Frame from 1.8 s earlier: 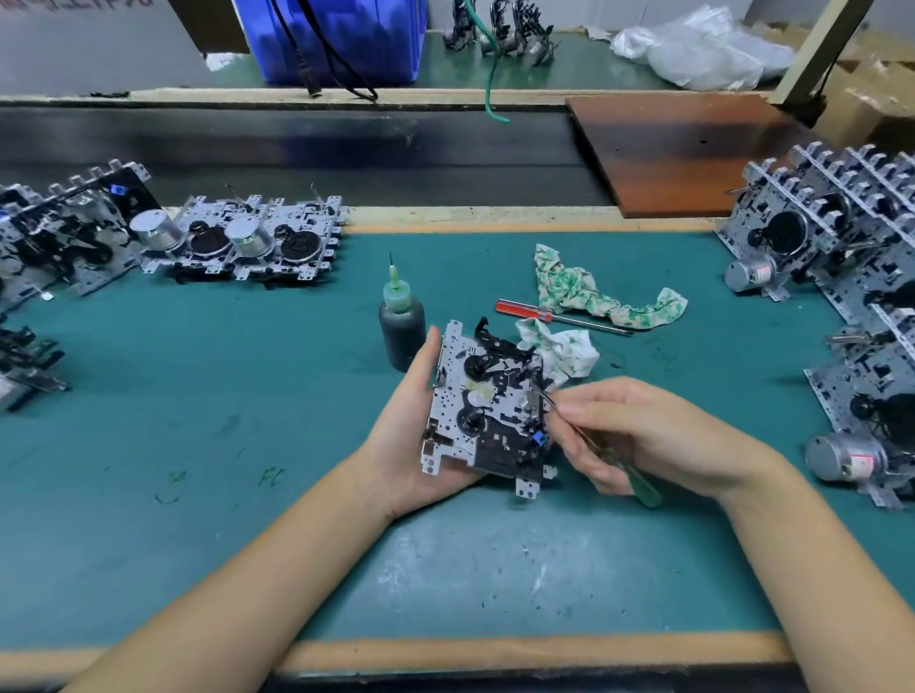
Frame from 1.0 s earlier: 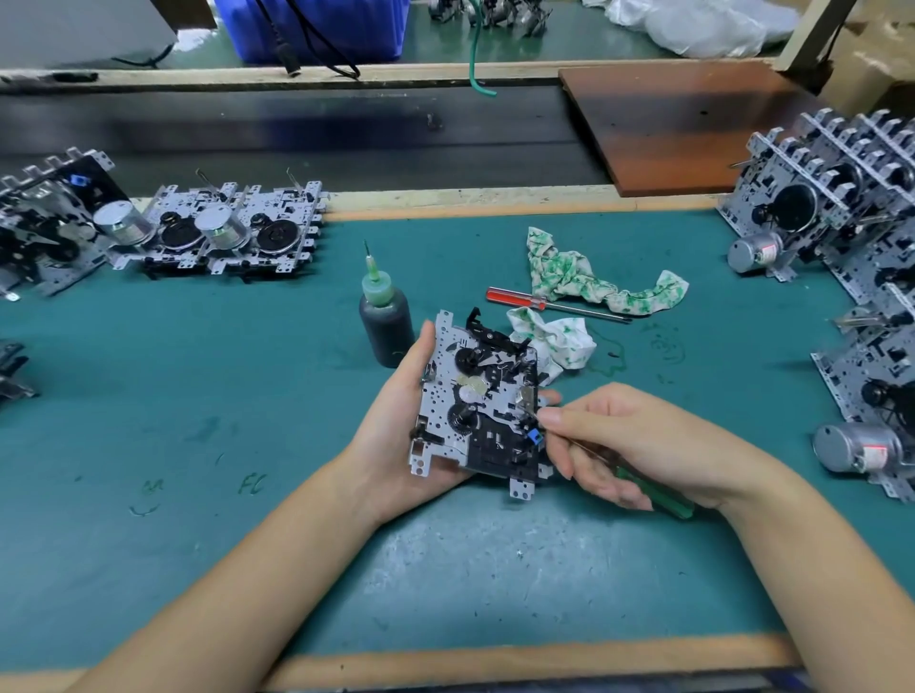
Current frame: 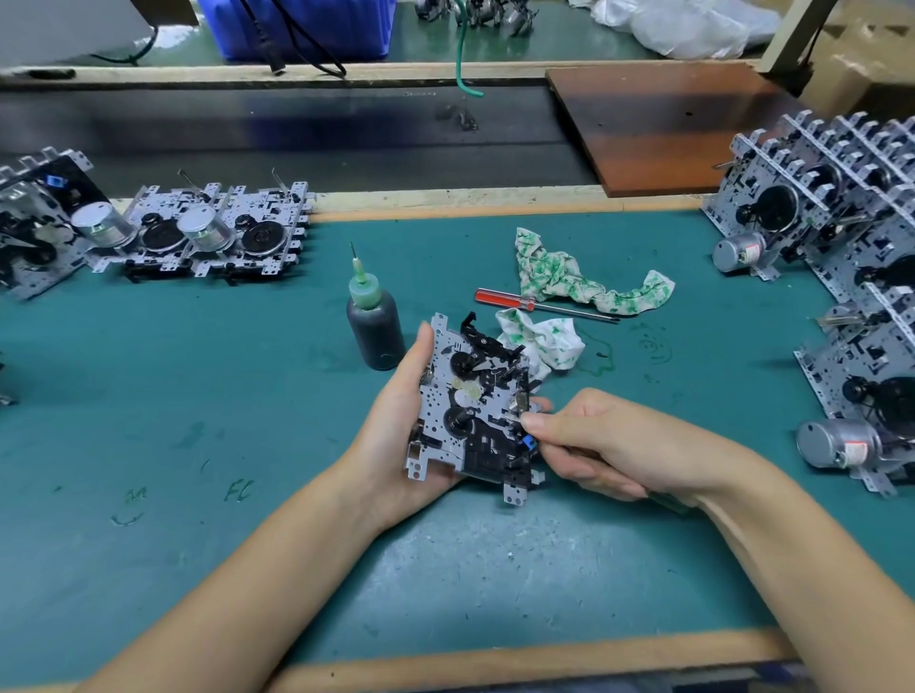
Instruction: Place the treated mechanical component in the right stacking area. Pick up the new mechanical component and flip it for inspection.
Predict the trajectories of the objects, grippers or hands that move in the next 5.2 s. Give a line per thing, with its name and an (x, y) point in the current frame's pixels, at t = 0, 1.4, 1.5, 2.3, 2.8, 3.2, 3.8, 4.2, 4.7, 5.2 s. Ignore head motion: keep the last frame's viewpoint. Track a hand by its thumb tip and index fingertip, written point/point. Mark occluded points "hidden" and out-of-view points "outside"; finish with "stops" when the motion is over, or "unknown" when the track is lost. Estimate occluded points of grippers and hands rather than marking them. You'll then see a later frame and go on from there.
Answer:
metal cassette mechanism with motor: (473, 407) (483, 393) (478, 397) (499, 461) (506, 428) (510, 425) (520, 441) (512, 440) stops
green-handled screwdriver: (615, 472) (638, 455) (649, 440) (614, 387) stops
left hand: (432, 326)/(513, 361) (436, 323)/(530, 363) (435, 327)/(533, 366) (419, 309)/(532, 416) (510, 511)/(414, 487) (510, 501)/(419, 498) (515, 531)/(412, 519) (505, 506)/(402, 517) (479, 490)/(396, 506) (480, 505)/(398, 512)
right hand: (513, 412)/(588, 470) (557, 369)/(581, 445) (578, 336)/(575, 416) (563, 517)/(590, 461) (545, 490)/(604, 467) (542, 477)/(609, 468) (538, 493)/(618, 480) (539, 512)/(617, 487) (542, 512)/(619, 487) (546, 505)/(614, 490)

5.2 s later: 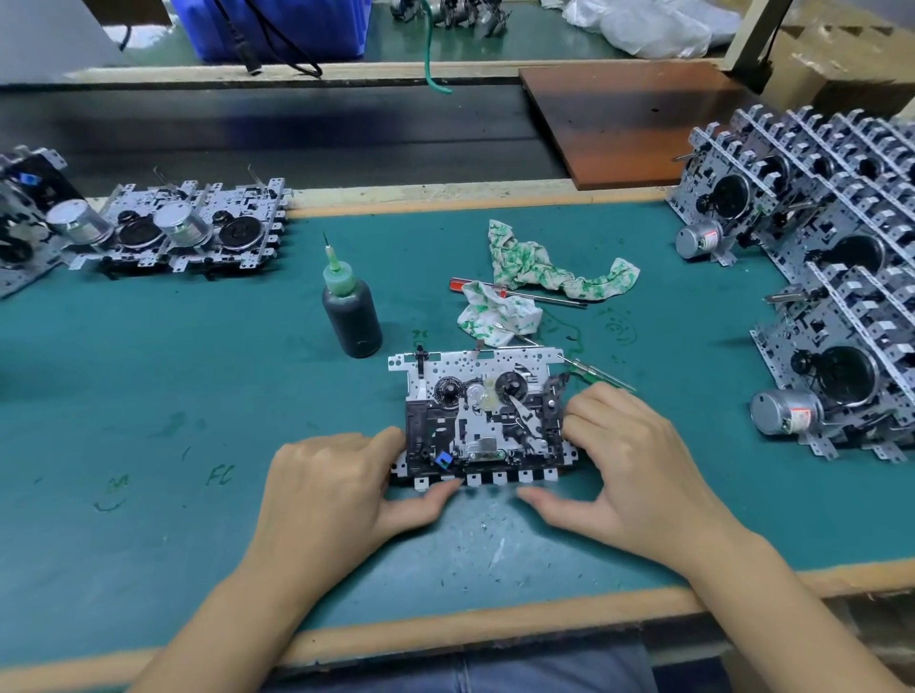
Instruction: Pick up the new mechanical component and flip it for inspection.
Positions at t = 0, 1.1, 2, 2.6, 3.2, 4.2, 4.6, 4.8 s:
left hand: (452, 480)/(374, 490) (495, 511)/(400, 496) (493, 527)/(406, 504) (412, 436)/(387, 513) (418, 348)/(369, 355) (507, 368)/(528, 352) (506, 371)/(529, 341) (504, 372)/(528, 339)
right hand: (515, 479)/(580, 464) (518, 463)/(587, 451) (514, 467)/(588, 455) (556, 414)/(579, 488) (511, 442)/(534, 376) (496, 429)/(503, 375) (498, 430)/(512, 378) (498, 428)/(505, 373)

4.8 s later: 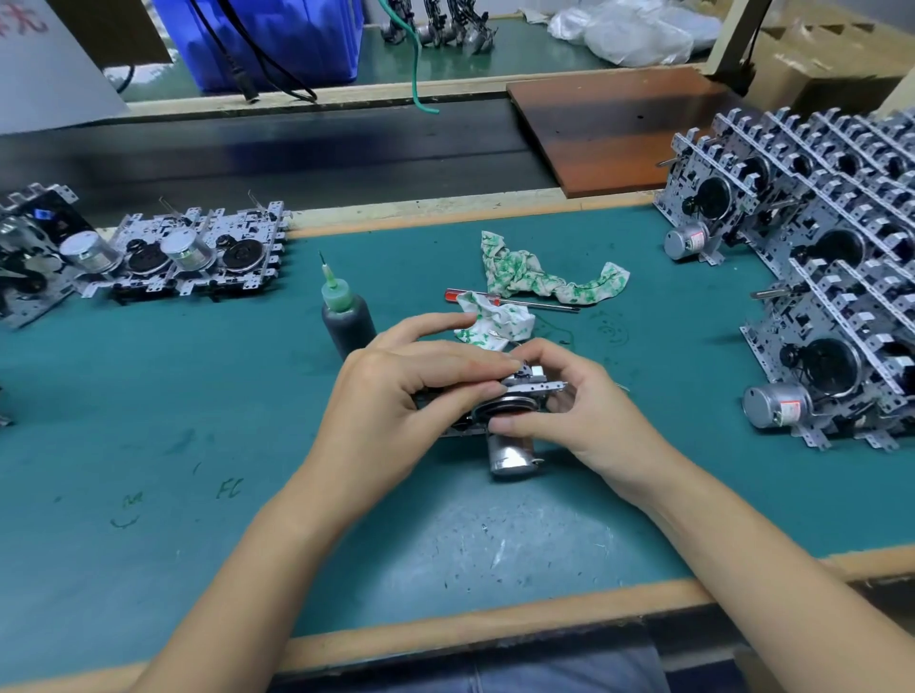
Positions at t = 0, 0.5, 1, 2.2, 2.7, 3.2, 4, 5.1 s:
metal cassette mechanism with motor: (479, 406) (479, 407) (481, 406) (480, 408) (480, 406) (472, 406) (670, 216) (670, 192)
left hand: (495, 378)/(516, 345) (494, 381)/(515, 352) (495, 375)/(518, 350) (492, 377)/(517, 351) (494, 375)/(516, 350) (451, 379)/(446, 362) (643, 208)/(656, 123) (621, 230)/(623, 202)
right hand: (492, 432)/(497, 378) (492, 434)/(499, 386) (535, 432)/(534, 404) (481, 429)/(494, 387) (534, 429)/(552, 410) (483, 359)/(527, 351) (653, 151)/(707, 179) (633, 148)/(664, 154)

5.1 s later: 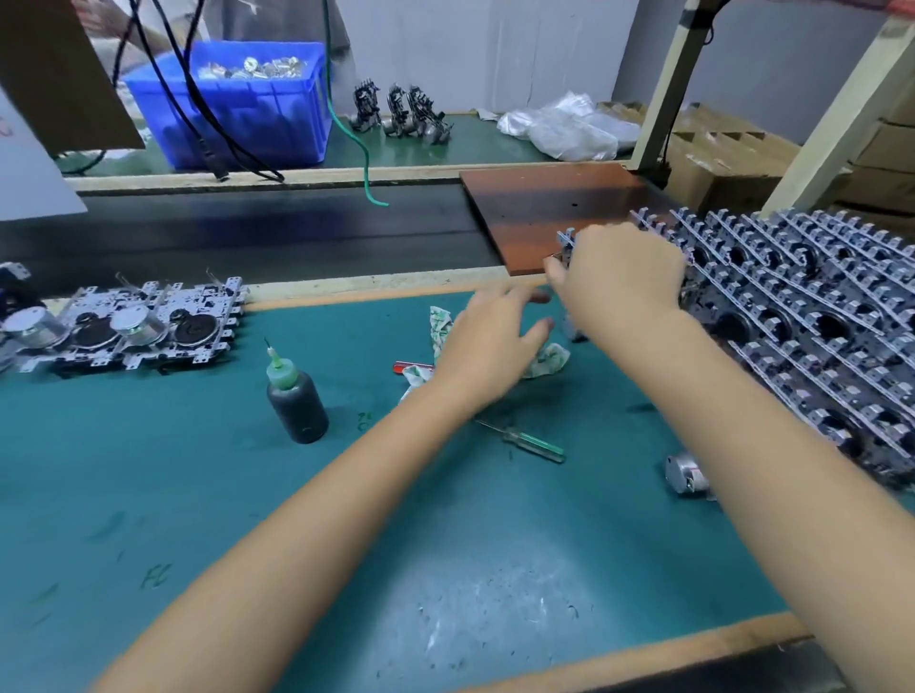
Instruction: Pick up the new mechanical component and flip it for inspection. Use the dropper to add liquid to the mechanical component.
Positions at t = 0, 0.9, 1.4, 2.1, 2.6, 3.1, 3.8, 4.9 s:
metal cassette mechanism with motor: (182, 324) (193, 311) (149, 427) (372, 530) (429, 463) (431, 461) (433, 465) (418, 462)
left hand: (548, 315)/(550, 289) (160, 322)/(151, 294) (124, 421)/(133, 391) (335, 510)/(357, 484) (416, 474)/(409, 388) (397, 523)/(405, 387) (412, 536)/(411, 373) (382, 515)/(388, 363)
right hand: (554, 246)/(582, 250) (188, 344)/(196, 314) (138, 433)/(158, 404) (295, 582)/(337, 514) (396, 439)/(419, 430) (459, 387)/(447, 412) (461, 388)/(448, 410) (421, 532)/(417, 398)

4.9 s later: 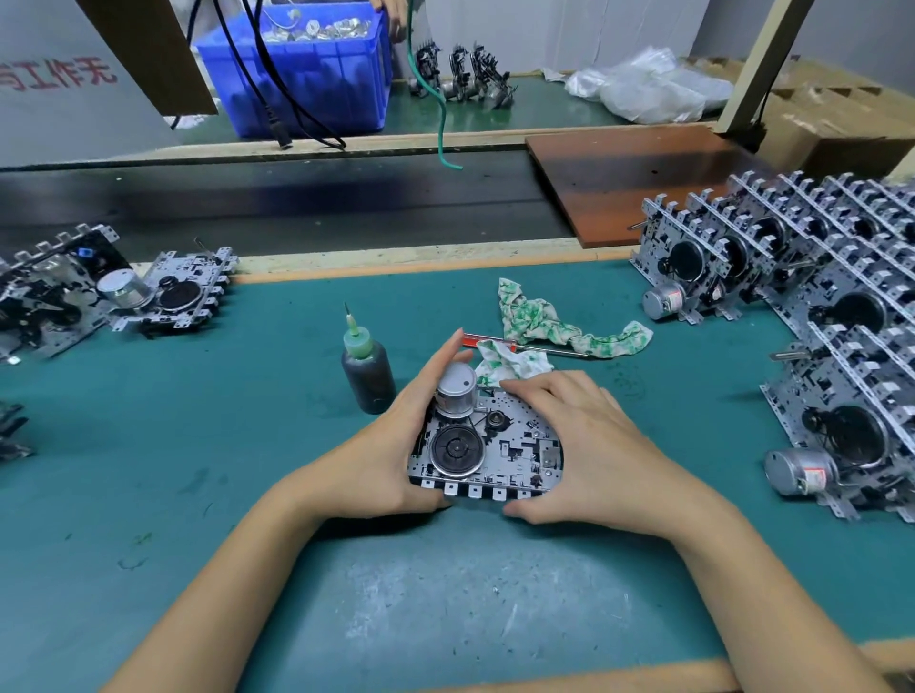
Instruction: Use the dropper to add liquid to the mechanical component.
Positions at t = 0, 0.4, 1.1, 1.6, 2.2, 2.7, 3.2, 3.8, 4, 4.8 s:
metal cassette mechanism with motor: (488, 440) (486, 431) (554, 353) (464, 400) (464, 413) (469, 425) stops
green-handled screwdriver: hidden hidden hidden hidden (601, 404) (595, 466) (596, 487) (582, 477) (599, 492) (595, 492)
crumpled white rag: (510, 364) (510, 364) hidden hidden (550, 345) (561, 379) stops
left hand: (452, 491)/(462, 335) (454, 481)/(453, 323) (465, 346)/(544, 385) (416, 320)/(521, 347) (409, 345)/(506, 371) (440, 349)/(511, 383) stops
right hand: (494, 513)/(489, 374) (499, 492)/(496, 369) (597, 356)/(470, 369) (539, 380)/(541, 408) (569, 390)/(583, 406) (526, 416)/(544, 475) (508, 434)/(530, 497) (512, 429)/(548, 486) (515, 424)/(554, 475) (507, 428)/(555, 487)

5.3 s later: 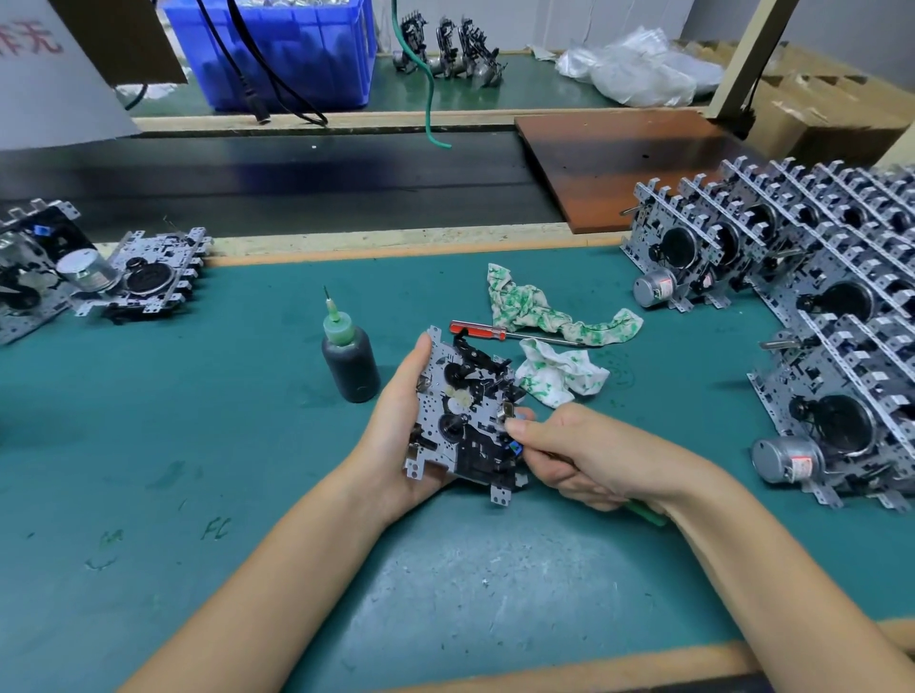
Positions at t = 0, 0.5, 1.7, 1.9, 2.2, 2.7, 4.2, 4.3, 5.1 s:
metal cassette mechanism with motor: (466, 414) (464, 414) (464, 416) (464, 416) (469, 405) (470, 403) (447, 400) (442, 391) (419, 418)
green-handled screwdriver: (598, 479) (599, 418) (582, 417) (584, 417) (595, 408) (586, 399) hidden hidden (505, 348)
dark dropper bottle with green cap: (349, 359) (349, 359) (349, 359) (349, 359) hidden hidden (525, 281) (568, 321) (577, 333)
left hand: (435, 334)/(505, 369) (429, 337)/(508, 375) (433, 336)/(503, 375) (430, 337)/(505, 372) (417, 336)/(507, 372) (404, 329)/(512, 372) (410, 307)/(536, 347) (398, 312)/(511, 340) (377, 353)/(422, 379)
right hand: (500, 417)/(566, 462) (515, 390)/(532, 403) (509, 423)/(501, 412) (509, 423)/(502, 413) (509, 392)/(496, 377) (535, 356)/(509, 375) (527, 305)/(519, 304) (560, 295)/(575, 290) (576, 294)/(562, 342)

